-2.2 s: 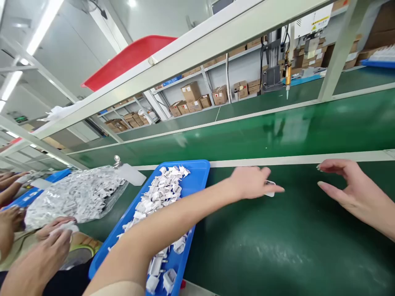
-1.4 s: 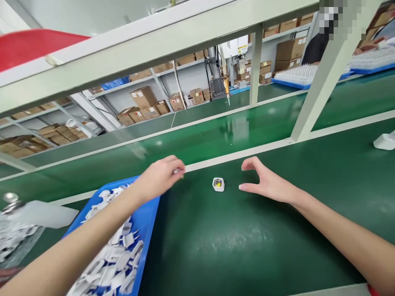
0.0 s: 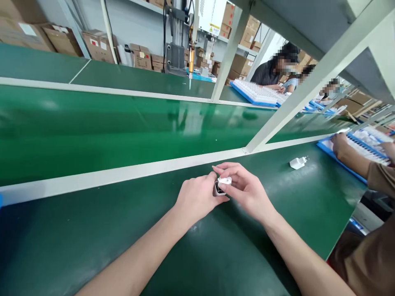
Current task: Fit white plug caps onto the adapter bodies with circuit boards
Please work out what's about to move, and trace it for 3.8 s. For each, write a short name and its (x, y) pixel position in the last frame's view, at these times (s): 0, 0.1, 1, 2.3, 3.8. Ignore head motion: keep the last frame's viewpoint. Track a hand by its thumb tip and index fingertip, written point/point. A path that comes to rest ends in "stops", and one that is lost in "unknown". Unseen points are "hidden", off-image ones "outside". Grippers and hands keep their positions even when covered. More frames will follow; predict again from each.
right hand: (222, 185)/(222, 179) (219, 187)/(218, 181) (216, 189)/(217, 186) (229, 182)/(226, 175) (221, 187)/(219, 188)

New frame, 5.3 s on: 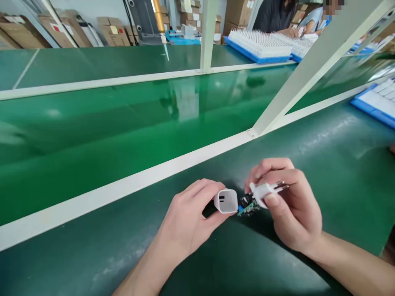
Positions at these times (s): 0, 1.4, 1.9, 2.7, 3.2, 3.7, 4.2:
white two-pin plug cap: (264, 193) (251, 200) (252, 199) (237, 204) (238, 202) (233, 196) (253, 204)
small circuit board: (248, 205) (224, 206) (225, 206) hidden hidden (220, 201) (223, 199)
left hand: (228, 206)/(228, 197) (230, 214)/(230, 203) (231, 215)/(230, 203) (231, 213)/(229, 202) (231, 211)/(229, 201) (227, 210)/(233, 191) (221, 205)/(230, 189)
right hand: (268, 198)/(261, 190) (249, 210)/(249, 200) (251, 208)/(252, 199) (238, 208)/(237, 205) (240, 208)/(241, 206) (234, 200)/(237, 195) (253, 206)/(254, 199)

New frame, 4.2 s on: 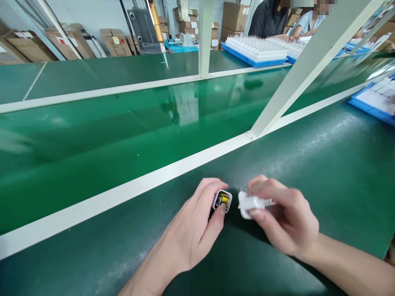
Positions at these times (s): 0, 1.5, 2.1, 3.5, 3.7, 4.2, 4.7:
white adapter body: (222, 201) (219, 196) (233, 211) (215, 194) (210, 198) (218, 201) (222, 204)
white two-pin plug cap: (251, 205) (229, 181) (237, 189) (256, 170) (245, 177) (245, 181) (243, 181)
small circuit board: (223, 201) (219, 200) (234, 217) hidden hidden hidden hidden
left hand: (222, 207)/(230, 191) (226, 205)/(221, 182) (236, 221)/(227, 189) (206, 179)/(220, 183) (204, 179)/(221, 195) (201, 181)/(223, 198) (209, 185)/(225, 205)
right hand: (252, 206)/(251, 200) (236, 203)/(225, 182) (233, 206)/(224, 199) (234, 212)/(234, 179) (233, 208)/(230, 188) (228, 220)/(226, 193) (226, 219)/(224, 197)

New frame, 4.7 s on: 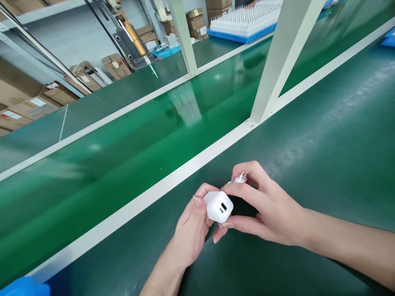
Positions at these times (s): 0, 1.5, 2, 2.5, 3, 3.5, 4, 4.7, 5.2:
white adapter body: (218, 206) (242, 206) (248, 202) (246, 203) (244, 202) (245, 201) (241, 201) (311, 135) hidden
white two-pin plug cap: (239, 178) (241, 206) (245, 201) (243, 204) (243, 203) (244, 200) (239, 197) (322, 127) hidden
white adapter body: hidden hidden hidden hidden hidden hidden outside (117, 277) (193, 277)
left hand: (199, 192)/(225, 206) (243, 210)/(230, 214) (246, 214)/(230, 214) (243, 212)/(230, 216) (240, 212)/(229, 215) (239, 211)/(230, 212) (251, 239)/(225, 224) (75, 229)/(68, 217) outside/(175, 279)
right hand: (225, 220)/(222, 198) (236, 214)/(229, 214) (239, 211)/(233, 213) (242, 213)/(231, 217) (239, 212)/(233, 217) (238, 212)/(238, 217) (247, 245)/(235, 214) (313, 158)/(318, 140) (206, 279)/(196, 234)

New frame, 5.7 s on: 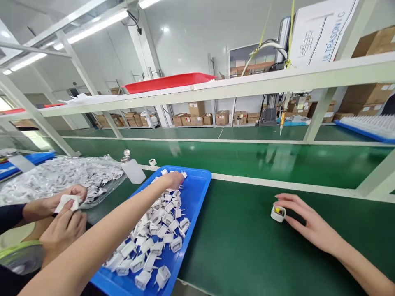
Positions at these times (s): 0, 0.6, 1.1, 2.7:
white adapter body: (278, 213) (278, 213) (304, 199) (307, 201)
white two-pin plug cap: hidden (298, 192) (317, 184) (310, 194)
right hand: (284, 215)/(275, 206) (301, 194)/(297, 188) (318, 185)/(321, 183) (305, 196)/(309, 197)

